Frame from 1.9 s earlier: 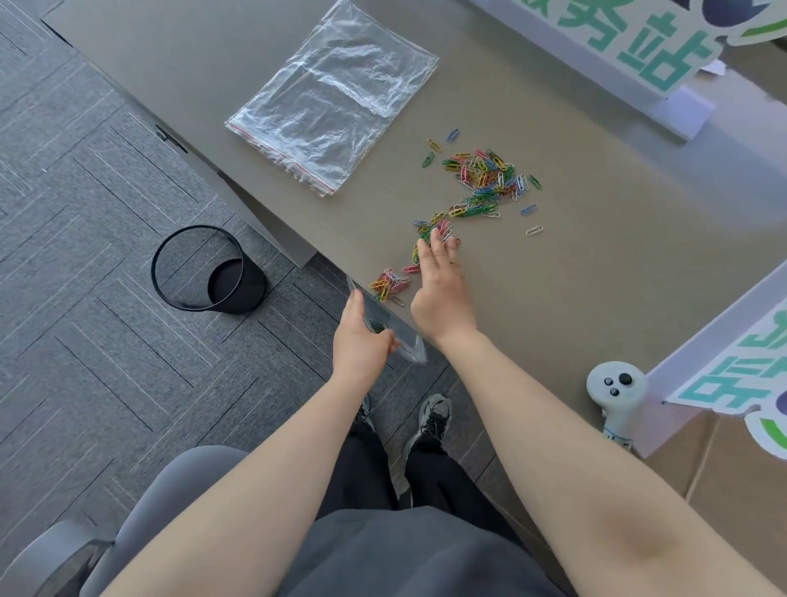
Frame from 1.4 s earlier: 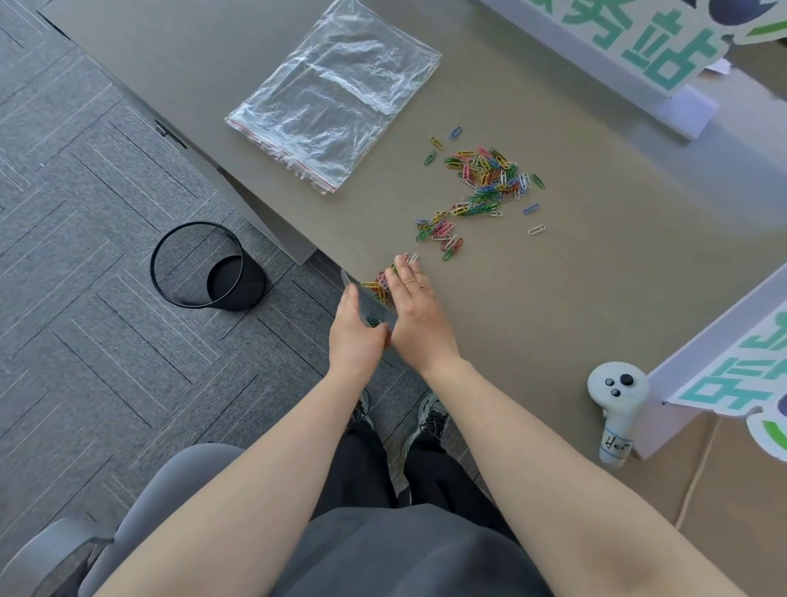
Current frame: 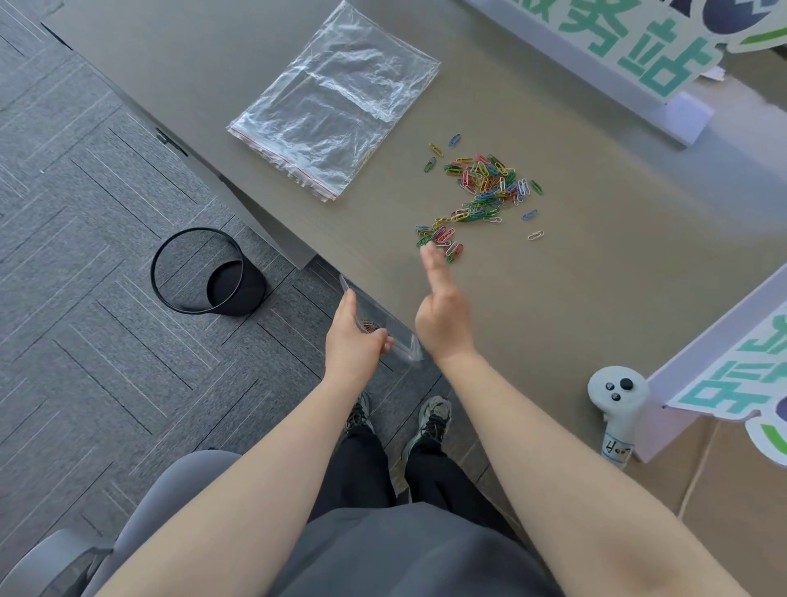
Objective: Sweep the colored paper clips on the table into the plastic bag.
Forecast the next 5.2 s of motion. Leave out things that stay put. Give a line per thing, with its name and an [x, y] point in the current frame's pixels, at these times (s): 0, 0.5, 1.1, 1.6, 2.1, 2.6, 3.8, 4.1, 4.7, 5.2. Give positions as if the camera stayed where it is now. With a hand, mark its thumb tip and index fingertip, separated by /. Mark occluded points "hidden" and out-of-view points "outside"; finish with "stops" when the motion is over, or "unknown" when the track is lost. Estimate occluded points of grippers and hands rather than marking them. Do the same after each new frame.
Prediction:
clear zip bag: [381, 325] [386, 325] [387, 325] [384, 324] [377, 321] [371, 310] [354, 302] [349, 300] [374, 316] [380, 317]
left hand: [383, 333]/[351, 287] [383, 333]/[353, 288] [385, 332]/[358, 281] [381, 331]/[356, 283] [377, 332]/[345, 288] [379, 323]/[347, 277] [371, 321]/[334, 277] [362, 316]/[333, 275] [374, 324]/[346, 277] [381, 322]/[348, 279]
right hand: [441, 298]/[430, 248] [453, 237]/[475, 199] [420, 265]/[431, 227] [400, 270]/[399, 235] [428, 285]/[426, 247] [403, 315]/[406, 267] [378, 290]/[363, 243] [365, 304]/[353, 268] [443, 273]/[442, 231] [509, 222]/[543, 193]

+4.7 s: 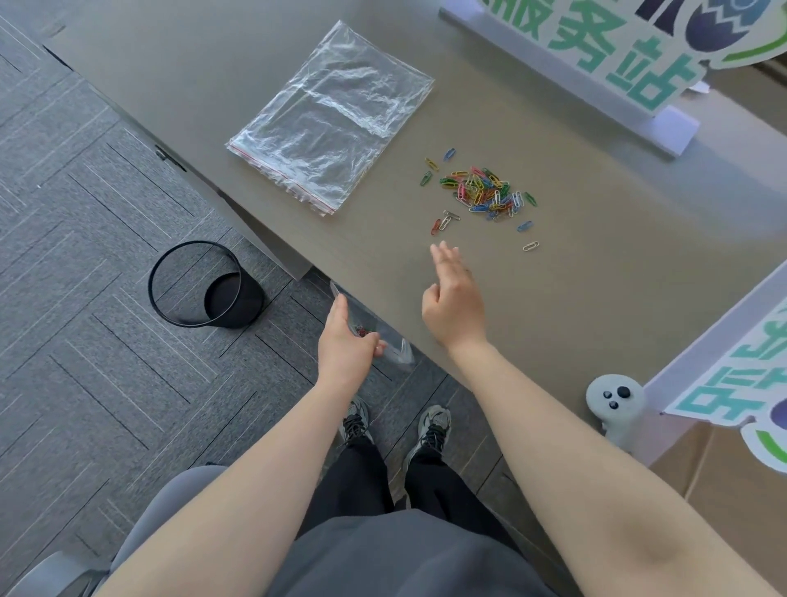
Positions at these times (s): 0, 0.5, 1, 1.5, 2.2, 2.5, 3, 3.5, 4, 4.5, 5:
colored paper clips: [483, 193] [485, 192] [472, 190] [451, 196] [420, 238] [412, 242] [397, 242] [386, 261] [383, 265] [384, 272] [381, 261]
clear zip bag: [373, 329] [379, 329] [373, 324] [374, 322] [377, 330] [371, 324] [359, 317] [373, 327] [365, 319] [369, 324] [355, 318]
right hand: [440, 285]/[438, 244] [504, 234]/[537, 205] [467, 218]/[491, 187] [404, 273]/[417, 235] [429, 298]/[433, 257] [408, 308]/[410, 260] [376, 309]/[378, 275] [413, 274]/[390, 234] [388, 308]/[377, 271] [402, 315]/[396, 273] [372, 333]/[372, 295]

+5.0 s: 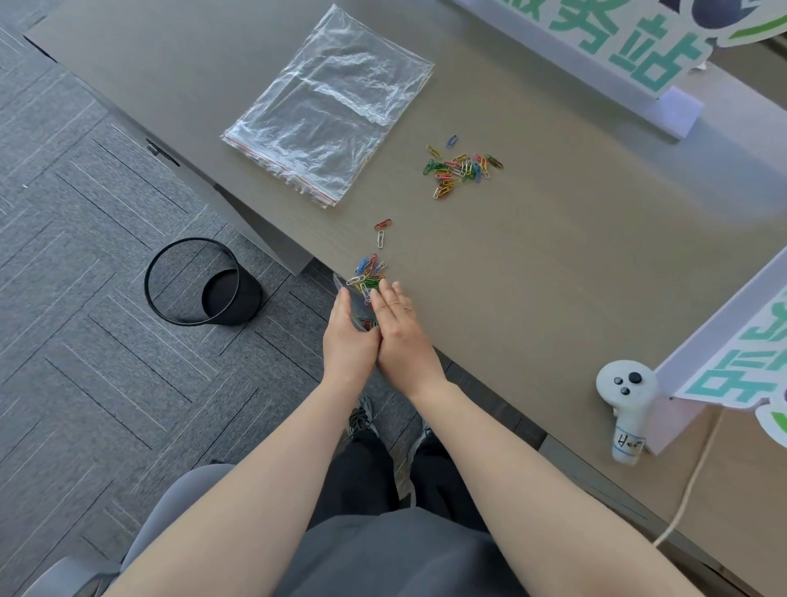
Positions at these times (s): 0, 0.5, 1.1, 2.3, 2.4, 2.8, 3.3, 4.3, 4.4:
colored paper clips: [387, 252] [449, 182] [456, 170] [455, 170] [452, 171] [445, 168] [414, 176] [380, 259] [391, 267]
left hand: [377, 322]/[343, 286] [368, 331]/[334, 286] [366, 326]/[331, 281] [366, 313]/[329, 274] [367, 312]/[331, 274] [370, 311]/[332, 269] [368, 309]/[330, 270] [370, 327]/[335, 284] [372, 328]/[337, 284]
right hand: [379, 326]/[378, 287] [414, 272]/[396, 223] [379, 292]/[358, 249] [455, 193]/[476, 157] [455, 182]/[482, 151] [439, 156]/[466, 126] [404, 184]/[412, 152] [398, 258]/[387, 229] [427, 262]/[418, 228]

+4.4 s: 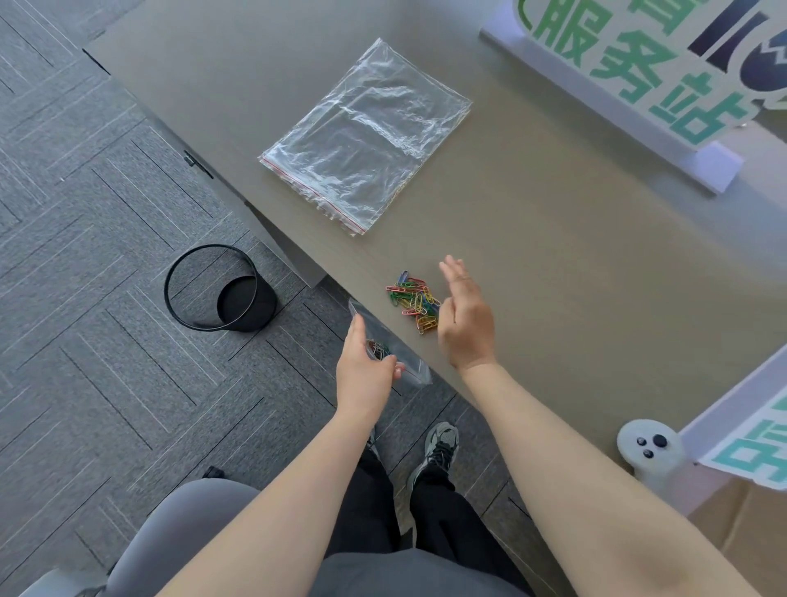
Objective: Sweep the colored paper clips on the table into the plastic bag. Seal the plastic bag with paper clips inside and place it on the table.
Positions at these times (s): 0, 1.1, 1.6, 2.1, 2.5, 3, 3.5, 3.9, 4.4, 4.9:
colored paper clips: [414, 302] [403, 294] [399, 296] [384, 326] [365, 339] [339, 357] [324, 341] [298, 311] [495, 255] [534, 246]
clear zip bag: [391, 347] [378, 340] [395, 354] [379, 339] [368, 329] [353, 347] [305, 331] [307, 237] [517, 182] [572, 187]
left hand: [389, 360]/[358, 312] [391, 353]/[366, 312] [393, 369]/[366, 318] [389, 359]/[359, 310] [374, 362]/[356, 313] [355, 363]/[320, 312] [282, 315]/[235, 263] [218, 213]/[187, 112] [436, 114]/[434, 27] [505, 88]/[530, 61]
right hand: [451, 299]/[444, 265] [392, 372]/[392, 328] [430, 302]/[414, 258] [397, 342]/[389, 300] [393, 369]/[376, 336] [376, 381]/[382, 368] [341, 327]/[345, 338] [389, 189]/[389, 218] [630, 127]/[614, 149] [697, 144]/[689, 145]

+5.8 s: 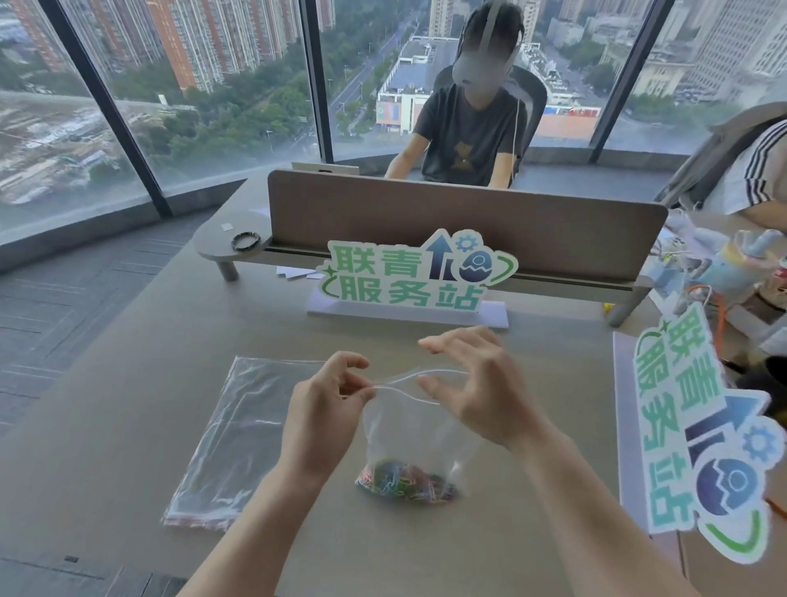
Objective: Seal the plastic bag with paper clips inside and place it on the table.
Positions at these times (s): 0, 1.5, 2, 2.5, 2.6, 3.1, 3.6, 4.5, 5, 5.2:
colored paper clips: [406, 481] [402, 482] [404, 482] [406, 481] [407, 481] [410, 481] [411, 482] [403, 476] [391, 465] [391, 465]
clear zip bag: [414, 437] [421, 447] [417, 440] [414, 436] [415, 436] [418, 435] [418, 433] [417, 425] [454, 420] [454, 420]
left hand: [372, 392]/[367, 370] [376, 392]/[381, 397] [371, 389]/[372, 396] [364, 384]/[364, 388] [364, 382]/[364, 386] [360, 381]/[364, 383] [360, 380]/[365, 383] [342, 366]/[343, 355] [240, 429]/[246, 425] [220, 443]/[221, 432]
right hand: [421, 377]/[423, 344] [387, 386]/[388, 390] [419, 387]/[423, 393] [466, 391]/[469, 396] [474, 392]/[477, 396] [501, 396]/[505, 399] [509, 395]/[524, 403] [432, 342]/[427, 343] [296, 421]/[295, 427] [290, 438]/[295, 433]

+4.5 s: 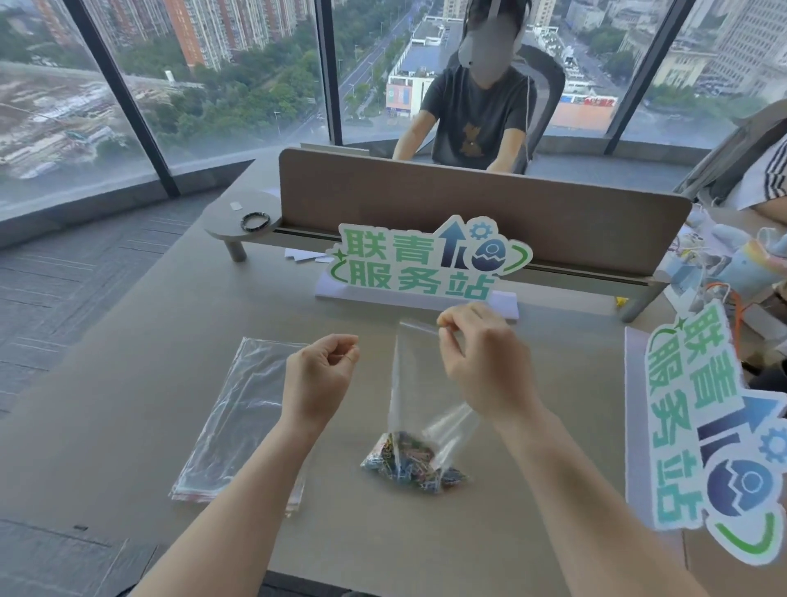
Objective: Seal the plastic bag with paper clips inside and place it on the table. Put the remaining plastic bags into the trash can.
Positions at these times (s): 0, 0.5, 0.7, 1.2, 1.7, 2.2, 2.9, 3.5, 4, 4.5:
colored paper clips: [412, 463] [397, 451] [397, 451] [397, 451] [397, 451] [397, 451] hidden hidden hidden hidden
clear zip bag: [424, 412] [461, 409] [461, 409] [461, 409] [461, 409] [461, 409] hidden hidden hidden hidden
stack of clear plastic bags: [246, 421] [246, 421] [246, 421] [256, 417] [256, 420] [128, 458] outside outside outside outside
left hand: [354, 351]/[355, 340] [248, 410]/[254, 405] [228, 422]/[229, 412] [223, 443]/[192, 448] [220, 460]/[214, 470] [112, 527]/[95, 526] outside outside outside outside
right hand: [448, 330]/[443, 331] [304, 404]/[303, 410] [297, 420]/[302, 416] [288, 445]/[318, 424] [298, 431]/[301, 439] [198, 434]/[198, 434] outside outside outside outside

